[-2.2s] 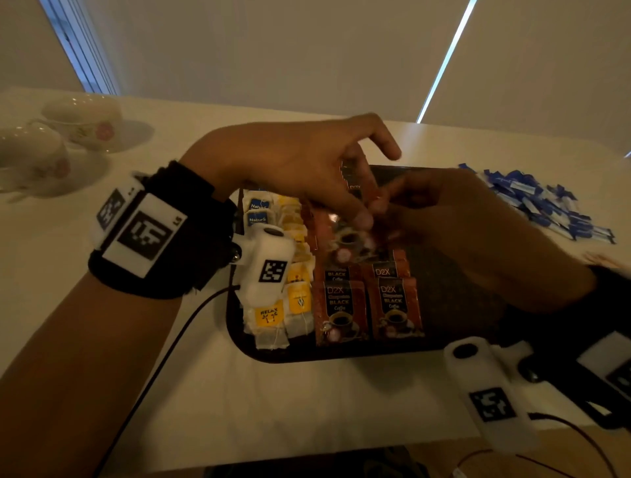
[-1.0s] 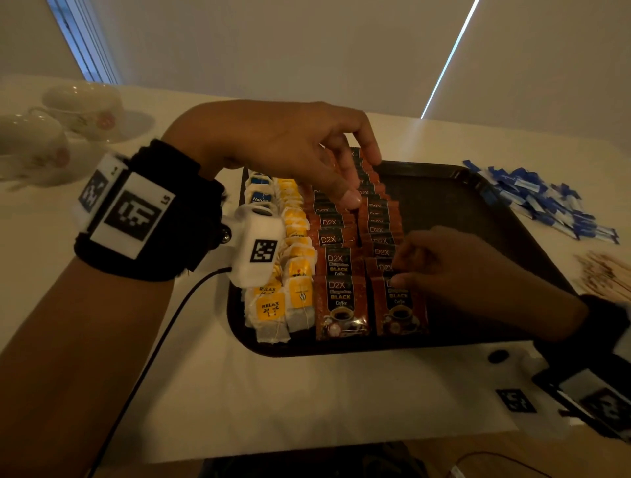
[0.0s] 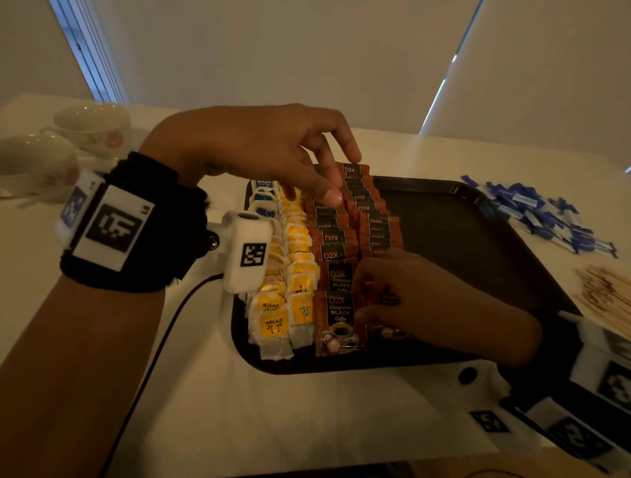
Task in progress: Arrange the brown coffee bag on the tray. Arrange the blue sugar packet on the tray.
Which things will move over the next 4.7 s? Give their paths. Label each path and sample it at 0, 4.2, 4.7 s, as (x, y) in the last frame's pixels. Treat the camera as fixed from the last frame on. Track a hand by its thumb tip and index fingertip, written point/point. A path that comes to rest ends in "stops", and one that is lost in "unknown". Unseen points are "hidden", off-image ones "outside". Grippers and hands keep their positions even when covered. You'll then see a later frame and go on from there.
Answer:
bunch of blue sugar sticks: hidden (390, 107) (387, 131)
left hand: (344, 200)/(364, 161) (361, 45)/(353, 35) (359, 78)/(371, 98)
right hand: (348, 312)/(344, 284) (376, 127)/(361, 123) (379, 153)/(371, 141)

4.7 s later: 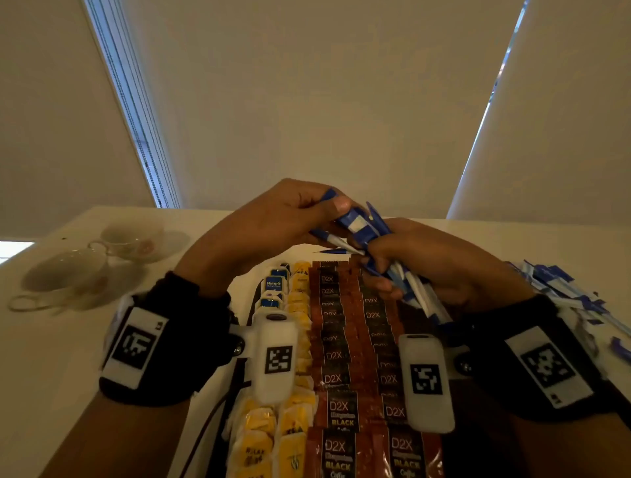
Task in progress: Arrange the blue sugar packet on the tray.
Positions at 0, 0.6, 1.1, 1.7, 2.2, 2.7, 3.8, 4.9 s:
bunch of blue sugar sticks: (380, 246) (396, 234) (378, 207) (361, 217) (447, 207) (426, 222) (435, 218) (448, 258)
pair of blue sugar sticks: hidden (352, 245) (356, 244) (352, 232) (340, 212) (350, 215) (360, 220) (419, 290)
left hand: (345, 201)/(362, 215) (327, 239)/(339, 223) (327, 231)/(337, 222) (330, 208)/(334, 217) (318, 188)/(319, 198) (324, 188)/(329, 193) (334, 196)/(332, 205) (336, 192)/(335, 187)
right hand: (375, 266)/(364, 257) (385, 251)/(370, 248) (375, 218)/(375, 200) (354, 244)/(359, 217) (418, 183)/(413, 205) (378, 206)/(388, 223) (384, 206)/(399, 217) (431, 286)/(450, 285)

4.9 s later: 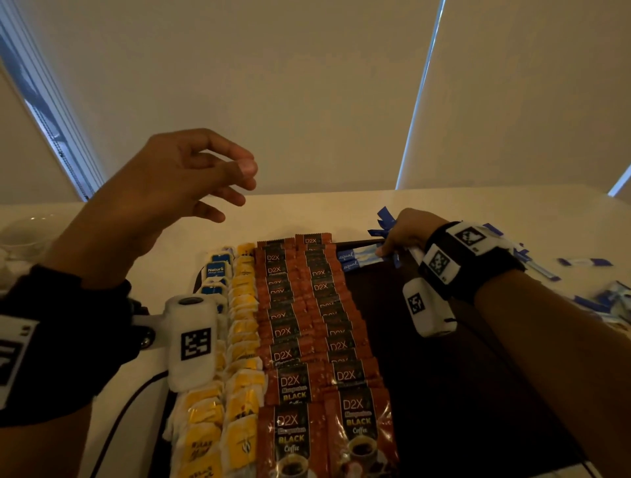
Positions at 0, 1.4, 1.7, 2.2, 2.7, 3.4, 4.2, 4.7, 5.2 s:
bunch of blue sugar sticks: (390, 225) (363, 208) (377, 178) (361, 197) (371, 161) (354, 216) (372, 186) (358, 187) (359, 183)
pair of blue sugar sticks: hidden hidden hidden (293, 197) (286, 181) (318, 226) (268, 171) (270, 175) (270, 166)
left hand: (256, 158)/(259, 154) (251, 164)/(254, 161) (285, 181)/(290, 176) (286, 204)/(290, 195) (262, 156)/(276, 181) (300, 202)/(307, 176) (243, 161)/(238, 158) (249, 164)/(244, 162) (249, 157)/(243, 154)
right hand: (378, 253)/(395, 251) (354, 236)/(371, 220) (329, 181)/(310, 187) (316, 193)/(301, 195) (318, 182)/(320, 171) (310, 171)/(304, 225) (322, 167)/(311, 182) (307, 184)/(309, 191) (307, 174)/(316, 183)

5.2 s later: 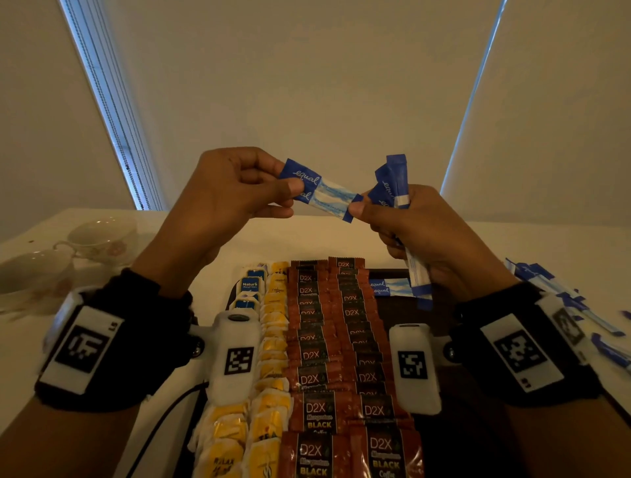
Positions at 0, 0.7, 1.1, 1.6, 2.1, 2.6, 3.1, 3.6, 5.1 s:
bunch of blue sugar sticks: (403, 212) (421, 199) (477, 223) (476, 293) (451, 282) (451, 278) (425, 254) (361, 256) (406, 227)
pair of blue sugar sticks: (319, 190) (331, 198) (384, 216) (412, 304) (400, 300) (400, 301) (395, 302) stops
pair of blue sugar sticks: hidden hidden hidden hidden hidden hidden hidden (328, 235) (327, 202)
left hand: (299, 181)/(293, 177) (301, 179)/(304, 194) (312, 169)/(315, 173) (311, 161)/(312, 162) (309, 165)/(310, 169) (311, 168)/(312, 173) (311, 181)/(314, 187) (325, 230)/(320, 235) (305, 180)/(319, 189)
right hand: (352, 200)/(360, 209) (368, 190)/(377, 198) (415, 216)/(433, 220) (439, 311)/(453, 316) (423, 305)/(434, 308) (421, 304)/(441, 299) (371, 263)/(381, 263) (313, 263)/(320, 272) (353, 213)/(357, 232)

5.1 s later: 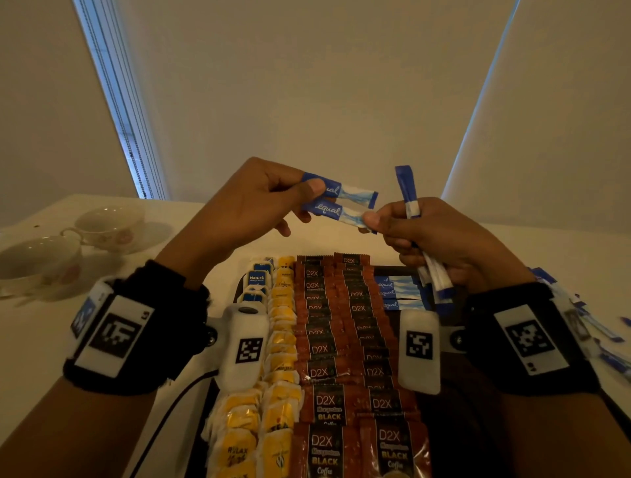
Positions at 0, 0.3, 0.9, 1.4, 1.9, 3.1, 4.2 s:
bunch of blue sugar sticks: (418, 229) (425, 226) (428, 226) (427, 227) (504, 272) (480, 315) (374, 261)
pair of blue sugar sticks: (340, 201) (342, 199) (341, 195) (342, 197) (408, 250) (412, 316) (407, 318)
left hand: (319, 178)/(333, 188) (323, 185)/(331, 192) (321, 181)/(329, 182) (331, 188)/(326, 185) (326, 178)/(316, 157) (331, 181)/(322, 166) (372, 270)/(356, 275)
right hand: (365, 213)/(369, 232) (372, 196)/(376, 213) (375, 200)/(372, 201) (374, 199)/(374, 202) (442, 250)/(442, 256) (435, 320)/(450, 310) (368, 184)/(348, 224)

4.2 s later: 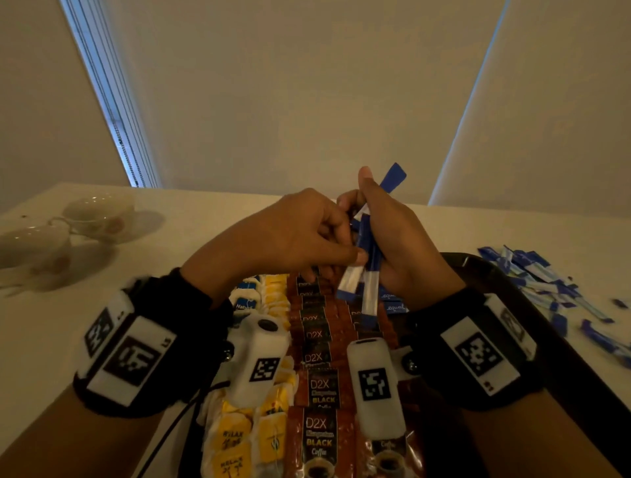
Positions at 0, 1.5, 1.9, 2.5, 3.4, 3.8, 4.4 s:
bunch of blue sugar sticks: (367, 246) (409, 297) (404, 315) (412, 281) (429, 264) (427, 275) (428, 274)
pair of blue sugar sticks: hidden (359, 195) (346, 214) (308, 182) (348, 186) (339, 224) (336, 240)
left hand: (365, 256)/(349, 260) (333, 185)/(333, 187) (367, 212)/(367, 219) (305, 172)/(308, 175) (369, 167)/(353, 147) (365, 224)/(359, 227) (359, 248)/(348, 252)
right hand: (361, 168)/(341, 209) (340, 190)/(346, 243) (314, 230)/(324, 272) (332, 220)/(347, 181) (355, 173)/(352, 171) (351, 194)/(349, 199) (346, 195)/(351, 197)

